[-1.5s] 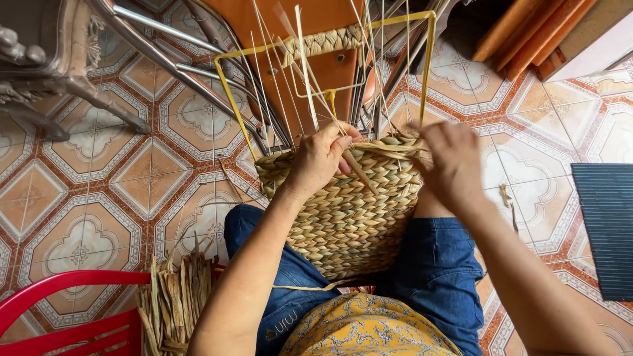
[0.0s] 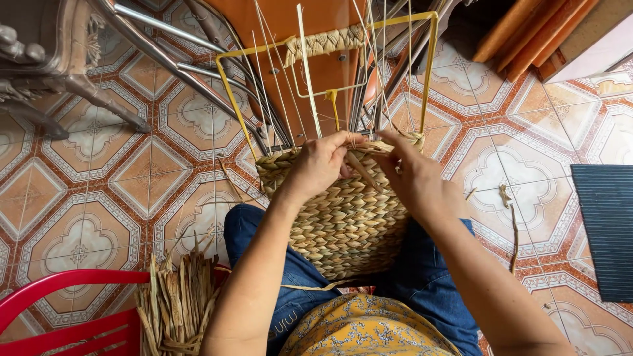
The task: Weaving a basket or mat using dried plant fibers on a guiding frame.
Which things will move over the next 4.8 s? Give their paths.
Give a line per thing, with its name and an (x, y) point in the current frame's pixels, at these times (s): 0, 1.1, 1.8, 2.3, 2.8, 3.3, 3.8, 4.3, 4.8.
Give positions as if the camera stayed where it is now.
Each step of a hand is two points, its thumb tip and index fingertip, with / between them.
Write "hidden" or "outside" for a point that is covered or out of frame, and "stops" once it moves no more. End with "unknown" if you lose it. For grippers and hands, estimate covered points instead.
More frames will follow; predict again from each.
long dried plant fiber strand: hidden hidden hidden hidden hidden (178, 353) (165, 333) (365, 189) (396, 161)
left hand: (350, 148)/(360, 142) (361, 141)/(358, 140) (367, 140)/(373, 135) (361, 134)/(366, 133) (155, 318)/(131, 320) (166, 336)/(165, 344) (151, 307)/(146, 301) (350, 196)/(358, 191) (366, 141)/(361, 130)
right hand: (375, 158)/(379, 136) (379, 140)/(379, 128) (389, 146)/(397, 129) (393, 139)/(401, 137) (390, 141)/(395, 142) (391, 143)/(396, 144) (392, 144)/(396, 144) (383, 179)/(378, 163) unknown

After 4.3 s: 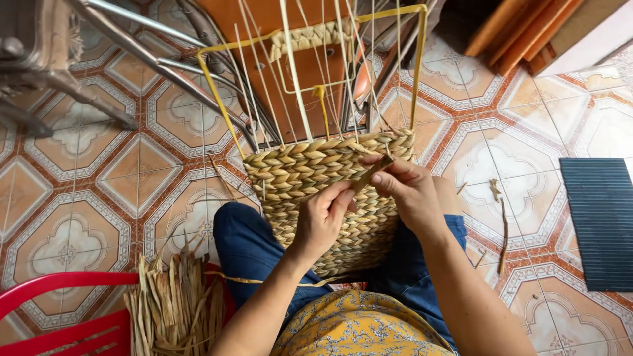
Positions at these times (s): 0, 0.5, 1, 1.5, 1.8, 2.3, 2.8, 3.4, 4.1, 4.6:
woven basket on yellow wire frame: (329, 180) (335, 171) (338, 167) (338, 167) (338, 169) (329, 176) stops
long dried plant fiber strand: (360, 183) (392, 155) (457, 138) (461, 125) (449, 133) (470, 70) (456, 103) (430, 213) (515, 182) (508, 109)
left hand: (345, 191)/(353, 185) (361, 135)/(356, 124) (358, 143)/(356, 139) (361, 121)/(355, 121) (363, 117)/(360, 115) (358, 125)/(353, 130) (367, 126)/(367, 125) (373, 121)/(371, 124) (387, 140)/(388, 125) (367, 132)/(369, 123)

